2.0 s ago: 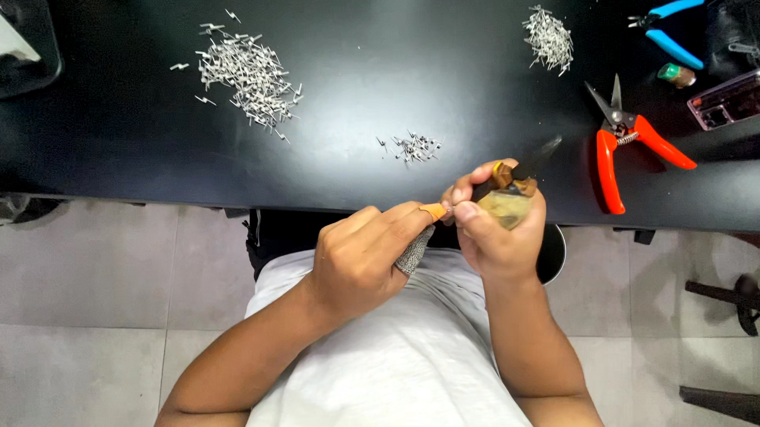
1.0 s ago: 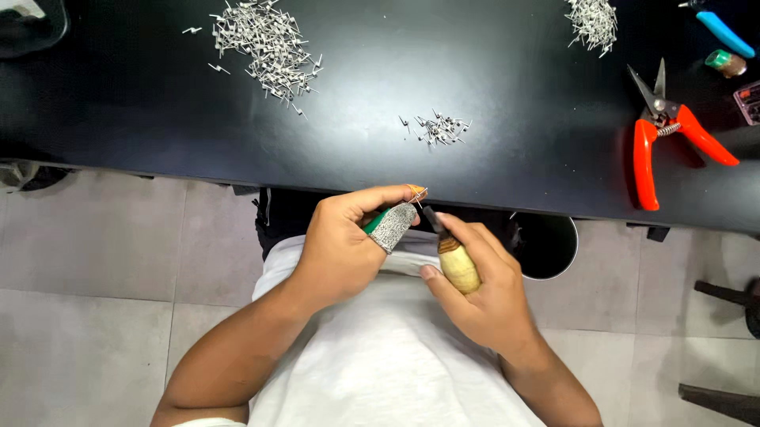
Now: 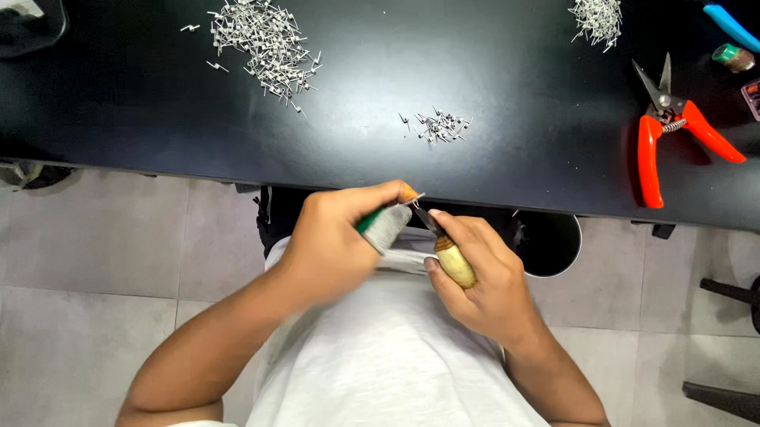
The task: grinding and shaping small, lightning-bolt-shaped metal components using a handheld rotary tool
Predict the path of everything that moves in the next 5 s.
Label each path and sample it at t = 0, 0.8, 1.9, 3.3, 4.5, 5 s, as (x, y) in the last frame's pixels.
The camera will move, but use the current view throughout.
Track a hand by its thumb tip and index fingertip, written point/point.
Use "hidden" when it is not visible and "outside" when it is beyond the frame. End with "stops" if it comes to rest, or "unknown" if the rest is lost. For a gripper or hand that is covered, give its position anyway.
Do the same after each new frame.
wooden-handled scraping blade: (448, 249) (448, 256) (459, 251) (484, 287) (476, 107) (518, 69)
green-handled pin holder tool: (373, 219) (380, 220) hidden hidden (242, 106) (360, 200)
left hand: (399, 212)/(419, 198) (402, 211)/(419, 198) (389, 215)/(411, 196) (400, 305)/(398, 291) (252, 94)/(257, 51) (383, 186)/(396, 159)
right hand: (431, 258)/(433, 214) (430, 263)/(432, 216) (440, 265)/(442, 215) (477, 284)/(460, 269) (462, 121)/(464, 104) (453, 93)/(480, 57)

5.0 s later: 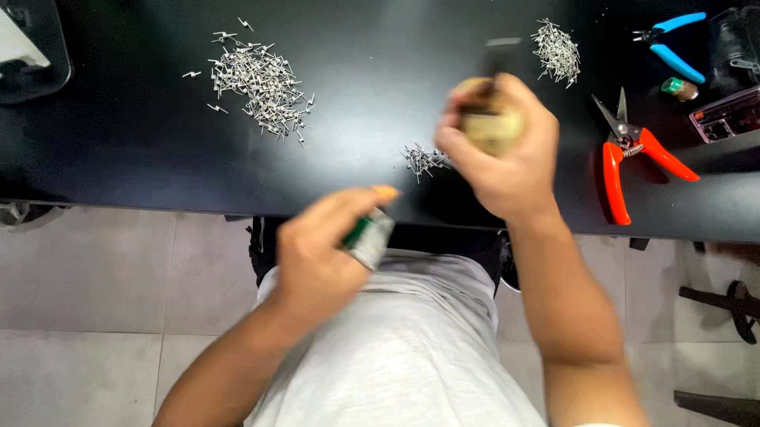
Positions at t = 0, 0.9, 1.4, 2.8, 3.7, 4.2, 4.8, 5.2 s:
wooden-handled scraping blade: (494, 113) (503, 252) (449, 279) (445, 278) (438, 293) (448, 277) (446, 283) (447, 285)
green-handled pin holder tool: (359, 231) (372, 243) (379, 248) hidden (376, 245) (380, 258) (386, 273) hidden
small lightning-bolt metal piece: hidden (462, 257) (414, 222) (422, 227) (417, 234) (417, 225) (406, 241) (405, 249)
left hand: (379, 218)/(390, 194) (432, 256)/(457, 257) (404, 248)/(414, 220) (384, 252)/(417, 225) (385, 250)/(414, 233) (365, 255)/(409, 231) (399, 242)/(403, 243) (393, 259)/(394, 246)
right hand: (439, 133)/(461, 103) (449, 259)/(472, 236) (427, 292)/(434, 244) (431, 289)/(432, 243) (427, 310)/(417, 260) (432, 292)/(430, 244) (435, 292)/(426, 250) (450, 279)/(436, 250)

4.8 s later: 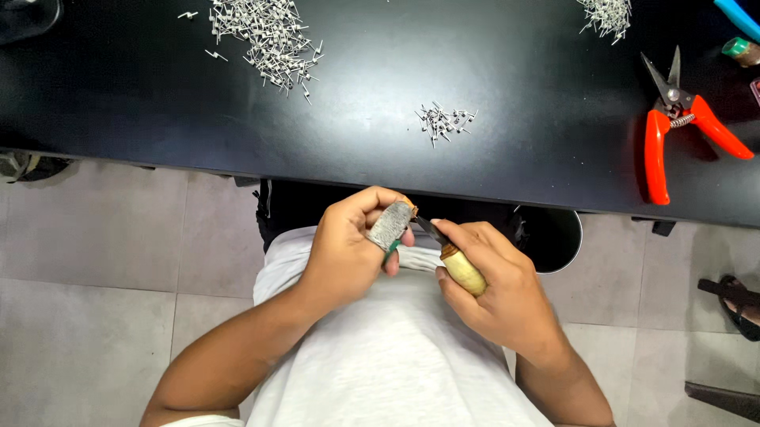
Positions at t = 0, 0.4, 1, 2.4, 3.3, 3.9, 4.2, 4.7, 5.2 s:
wooden-handled scraping blade: (455, 260) (456, 262) (467, 301) (553, 85) (518, 98) (579, 75) (542, 200) (471, 227) (451, 252)
green-handled pin holder tool: (391, 247) hidden hidden (376, 204) (387, 207) (398, 222) (394, 221) (388, 220) (382, 221)
small lightning-bolt metal piece: (414, 213) (412, 221) (400, 314) hidden hidden hidden hidden hidden hidden
small lightning-bolt metal piece: hidden hidden hidden hidden hidden hidden (477, 224) (434, 200) (427, 196)
left hand: (407, 214)/(411, 215) (399, 232)/(400, 218) (393, 317)/(384, 317) (403, 203)/(416, 166) (407, 200)/(423, 182) (407, 227)/(432, 195) (445, 230)/(467, 226) (421, 221)/(436, 199) (404, 223)/(423, 193)
right hand: (443, 269)/(435, 224) (460, 256)/(446, 223) (460, 297)/(442, 292) (487, 117)/(529, 93) (502, 127)/(502, 92) (505, 105)/(546, 72) (483, 220)/(513, 182) (441, 250)/(474, 181) (431, 263)/(436, 214)

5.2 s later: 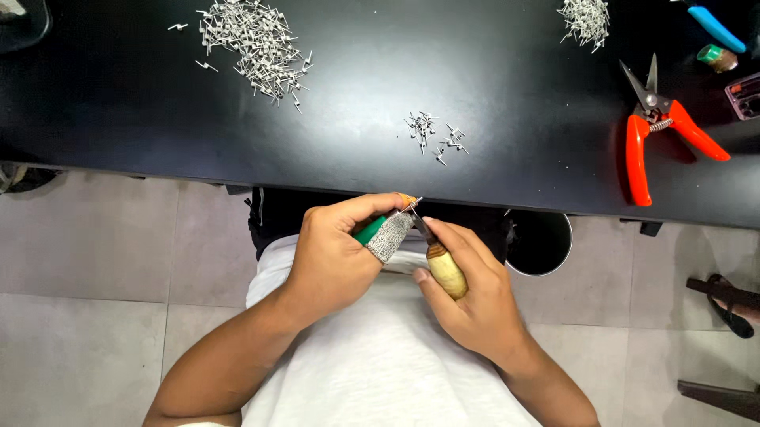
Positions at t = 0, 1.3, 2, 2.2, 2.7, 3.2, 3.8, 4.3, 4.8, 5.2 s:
small lightning-bolt metal piece: (416, 204) (413, 208) (410, 204) (402, 210) (404, 214) (406, 218) (415, 212) (411, 210) (407, 202) (412, 209)
left hand: (394, 230)/(412, 202) (394, 223)/(411, 210) (388, 216)/(406, 212) (392, 227)/(391, 195) (400, 212)/(404, 206) (392, 218)/(400, 226) (386, 236)/(410, 209) (388, 232)/(410, 207) (389, 226)/(399, 202) (364, 243)/(407, 215)

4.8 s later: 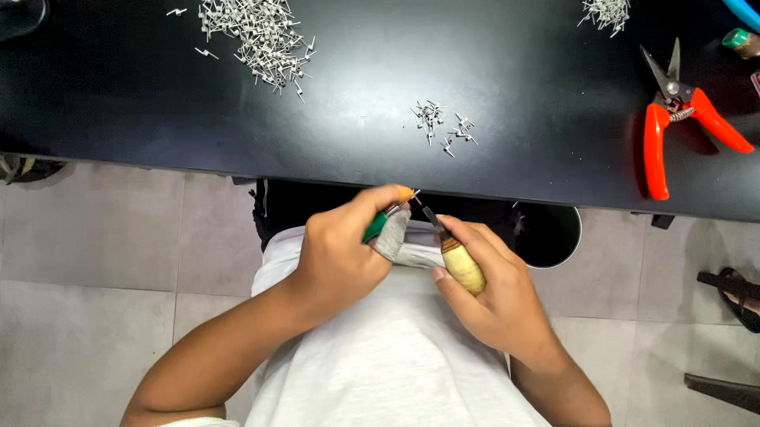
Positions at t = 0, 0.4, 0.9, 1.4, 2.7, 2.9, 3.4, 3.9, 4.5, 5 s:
wooden-handled scraping blade: (456, 254) (451, 253) (455, 253) (453, 254) (454, 252) (484, 280) (472, 305) (507, 275) (458, 139) (475, 122)
green-handled pin holder tool: (378, 224) hidden hidden hidden hidden hidden hidden hidden (238, 77) (315, 169)
small lightning-bolt metal piece: (414, 195) (419, 202) (415, 201) (409, 202) (408, 219) (406, 242) (399, 322) hidden hidden hidden
left hand: (395, 219)/(406, 195) (369, 237)/(414, 208) (364, 239)/(408, 206) (358, 243)/(402, 210) (397, 231)/(395, 219) (399, 303)/(399, 287) (398, 331)/(386, 336) (392, 301)/(373, 287) (248, 68)/(251, 11) (359, 158)/(349, 112)
right hand: (438, 270)/(439, 219) (433, 268)/(434, 216) (437, 267)/(435, 215) (437, 268)/(432, 216) (460, 252)/(443, 221) (481, 289)/(466, 264) (463, 299)/(446, 299) (499, 254)/(488, 230) (460, 155)/(460, 129) (480, 143)/(476, 117)

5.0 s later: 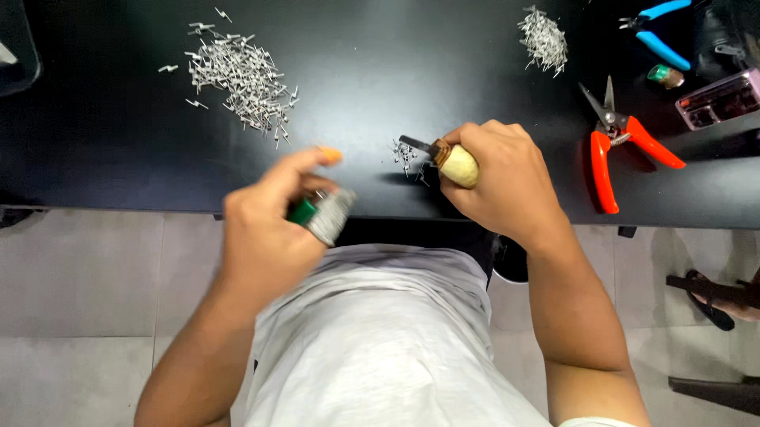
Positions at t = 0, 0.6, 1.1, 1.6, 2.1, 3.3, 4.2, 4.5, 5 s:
wooden-handled scraping blade: (446, 158) (460, 146) (485, 149) (495, 151) (505, 242) (433, 269) stops
green-handled pin holder tool: (306, 210) (358, 242) (358, 246) (383, 246) hidden (365, 241) hidden hidden (362, 242)
small lightning-bolt metal piece: hidden hidden hidden hidden (448, 243) (403, 217) (408, 222) stops
left hand: (345, 198)/(334, 158) (383, 242)/(395, 211) (383, 245)/(396, 216) (401, 241)/(417, 224) (415, 244)/(442, 246) (399, 238)/(406, 213) (378, 231)/(400, 226) (390, 230)/(407, 223) (387, 239)/(401, 223)
right hand: (452, 176)/(447, 154) (456, 167)/(447, 138) (474, 172)/(474, 143) (460, 167)/(470, 138) (454, 246)/(476, 223) (417, 281)/(419, 237) (418, 282)/(418, 239) stops

